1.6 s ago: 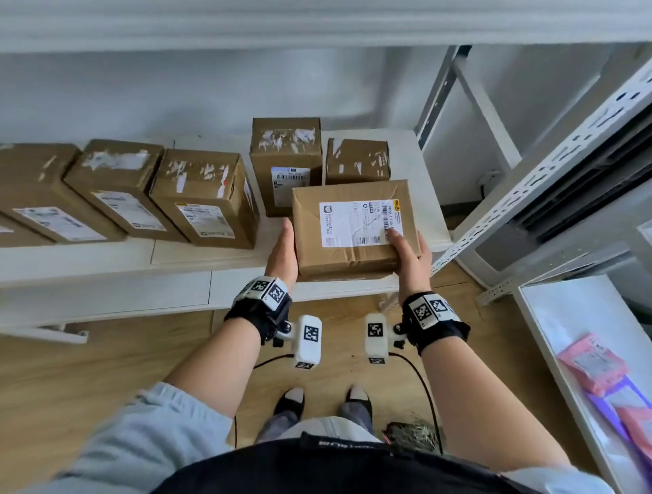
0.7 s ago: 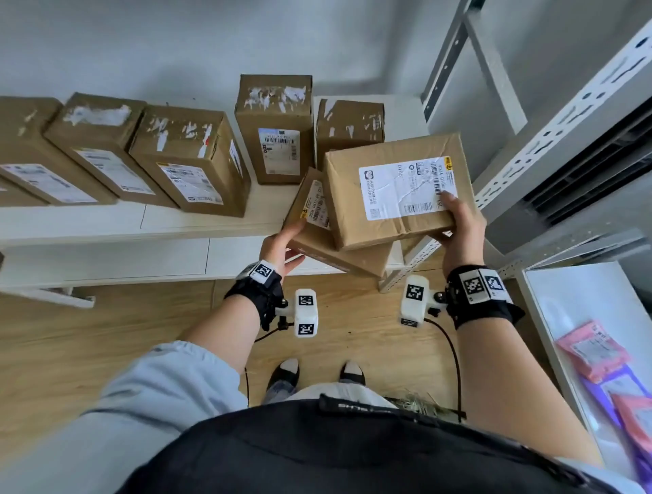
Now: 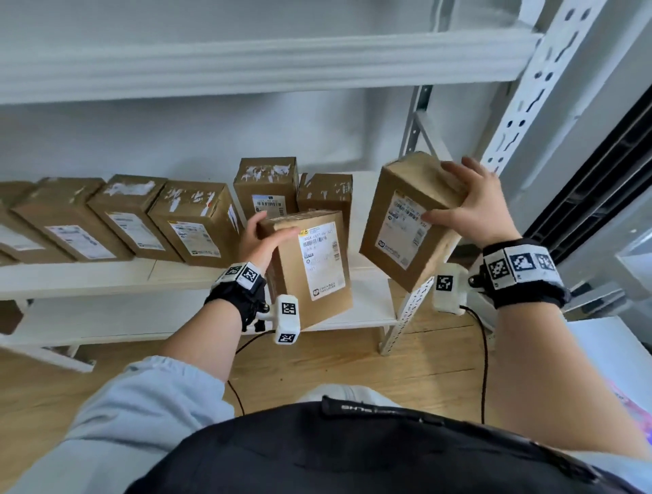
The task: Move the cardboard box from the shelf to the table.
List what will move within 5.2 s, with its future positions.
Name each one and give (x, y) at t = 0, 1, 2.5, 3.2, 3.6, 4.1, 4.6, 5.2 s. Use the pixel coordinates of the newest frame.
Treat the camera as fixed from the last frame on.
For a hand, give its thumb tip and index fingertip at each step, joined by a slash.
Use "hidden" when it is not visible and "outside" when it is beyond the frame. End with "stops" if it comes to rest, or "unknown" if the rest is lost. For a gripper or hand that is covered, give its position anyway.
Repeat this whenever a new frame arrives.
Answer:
cardboard box with plain top and white label: (413, 219) (392, 223) (419, 211) (419, 211) (419, 211) (419, 211) (415, 221) (414, 220)
cardboard box with white streaks and yellow-cornered label: (311, 267) (319, 248) (343, 223) (345, 235) (329, 218) (331, 204) (343, 217) (349, 220)
small cardboard box: (325, 194) (325, 194) hidden (319, 201) (285, 198) (268, 195) (263, 179) (263, 179)
left hand: (301, 228)/(270, 210) (298, 208)/(287, 189) (344, 200)/(339, 160) (311, 200)/(333, 170) (291, 208)/(302, 171) (279, 213)/(289, 168) (338, 230)/(343, 177) (346, 229)/(334, 189)
right hand: (423, 214)/(445, 163) (406, 241)/(380, 183) (358, 232)/(356, 161) (351, 238)/(349, 183) (335, 222)/(337, 168) (333, 219)/(334, 160) (385, 235)/(397, 181) (398, 231)/(394, 186)

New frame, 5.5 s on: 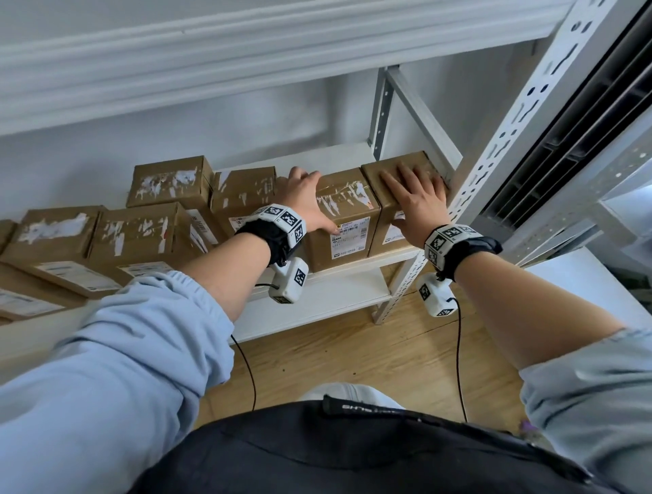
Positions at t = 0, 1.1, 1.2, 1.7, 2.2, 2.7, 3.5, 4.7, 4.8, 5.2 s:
cardboard box with plain top and white label: (405, 201) (418, 192) stops
small cardboard box: (244, 199) (244, 199) (244, 199) (248, 222) (265, 238) (267, 237) (270, 239) (254, 243) stops
cardboard box with white paper flecks: (143, 242) (143, 242) (143, 242) (143, 242) (143, 242) (143, 242) (143, 242) (150, 257) (150, 256) (190, 253)
left hand: (341, 232)/(316, 175) (319, 245)/(317, 152) (293, 239)/(294, 146) (268, 235)/(265, 181) (285, 248)/(272, 199) (290, 248)/(274, 200) (293, 251)/(275, 212) (177, 273)/(169, 199) (171, 271)/(164, 199) (214, 263)/(199, 201)
right hand: (392, 220)/(386, 168) (377, 227)/(350, 157) (345, 238)/(322, 165) (317, 238)/(300, 183) (320, 238)/(300, 182) (318, 236)/(299, 182) (319, 238)/(299, 183) (253, 264)/(226, 194) (252, 266)/(230, 201) (252, 260)/(233, 206)

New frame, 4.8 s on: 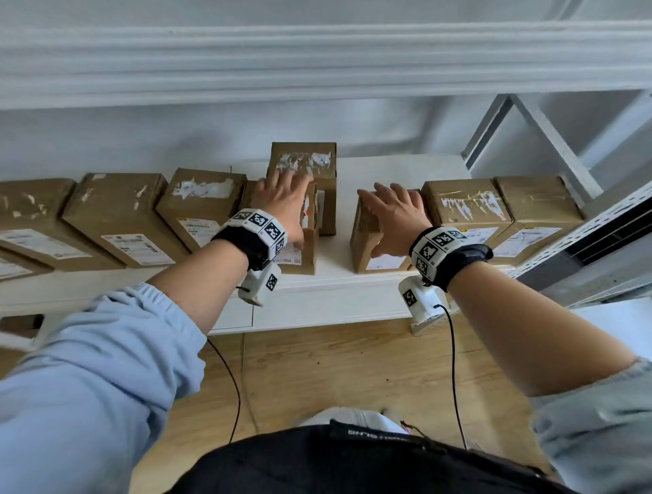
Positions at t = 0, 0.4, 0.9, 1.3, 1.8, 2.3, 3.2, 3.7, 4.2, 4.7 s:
small cardboard box: (381, 234) (384, 234) (392, 231) (391, 220) stops
cardboard box with white paper flecks: (283, 229) (318, 233) (329, 231) (310, 226) stops
tall cardboard box with torn label residue: (306, 175) (306, 175) (306, 175) (306, 175) (297, 184) (270, 182) (271, 233) (280, 242) (285, 241) (290, 239)
cardboard box with wide white patch: (202, 207) (202, 207) (202, 207) (202, 207) (212, 215) (194, 212) (194, 235) (207, 240) (212, 239) (219, 239)
left hand: (300, 247)/(307, 178) (341, 246)/(336, 186) (353, 243)/(347, 185) (344, 261)/(338, 163) (216, 238)/(234, 170) (187, 226)/(203, 169) (175, 254)/(188, 186) (185, 259)/(197, 194) (189, 256)/(199, 193) (191, 255)/(199, 192)
right hand: (374, 256)/(363, 190) (372, 250)/(364, 196) (373, 250)/(365, 196) (348, 254)/(350, 163) (272, 191)/(273, 133) (249, 178)/(254, 172) (219, 249)/(210, 188) (230, 258)/(213, 196) (230, 259)/(215, 197) (229, 253)/(216, 194)

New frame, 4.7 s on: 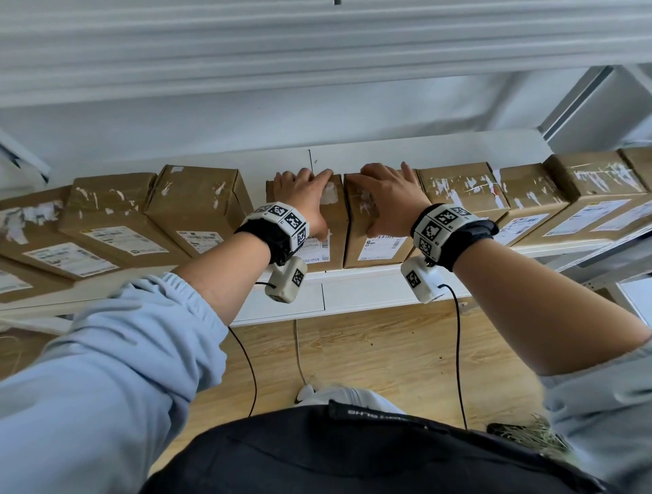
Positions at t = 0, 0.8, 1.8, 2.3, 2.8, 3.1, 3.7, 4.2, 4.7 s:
tall cardboard box with torn label residue: (379, 221) (407, 209) stops
cardboard box with small tape scraps: (197, 209) (197, 209) (245, 227) (235, 233) (226, 235) (208, 228) stops
wide scuffed cardboard box: (114, 219) (114, 219) (184, 232) (173, 238) (161, 240) (137, 234) stops
cardboard box with ragged white patch: (43, 234) (43, 234) (43, 234) (43, 234) (43, 234) (43, 234) (43, 234) (98, 241) (109, 254)
large taped cardboard box: (18, 281) (18, 281) (18, 281) (18, 281) (18, 281) (18, 281) (18, 281) outside outside
left hand: (326, 238)/(328, 175) (201, 234)/(190, 140) (155, 255)/(162, 187) (156, 263)/(162, 193) (159, 264)/(162, 193) (151, 275)/(154, 185) outside outside outside
right hand: (367, 235)/(351, 176) (215, 213)/(204, 140) (225, 252)/(206, 185) (231, 256)/(207, 191) (232, 255)/(208, 192) (182, 255)/(167, 173) (26, 258)/(3, 187) (51, 262)/(38, 204) (63, 280)/(47, 218)

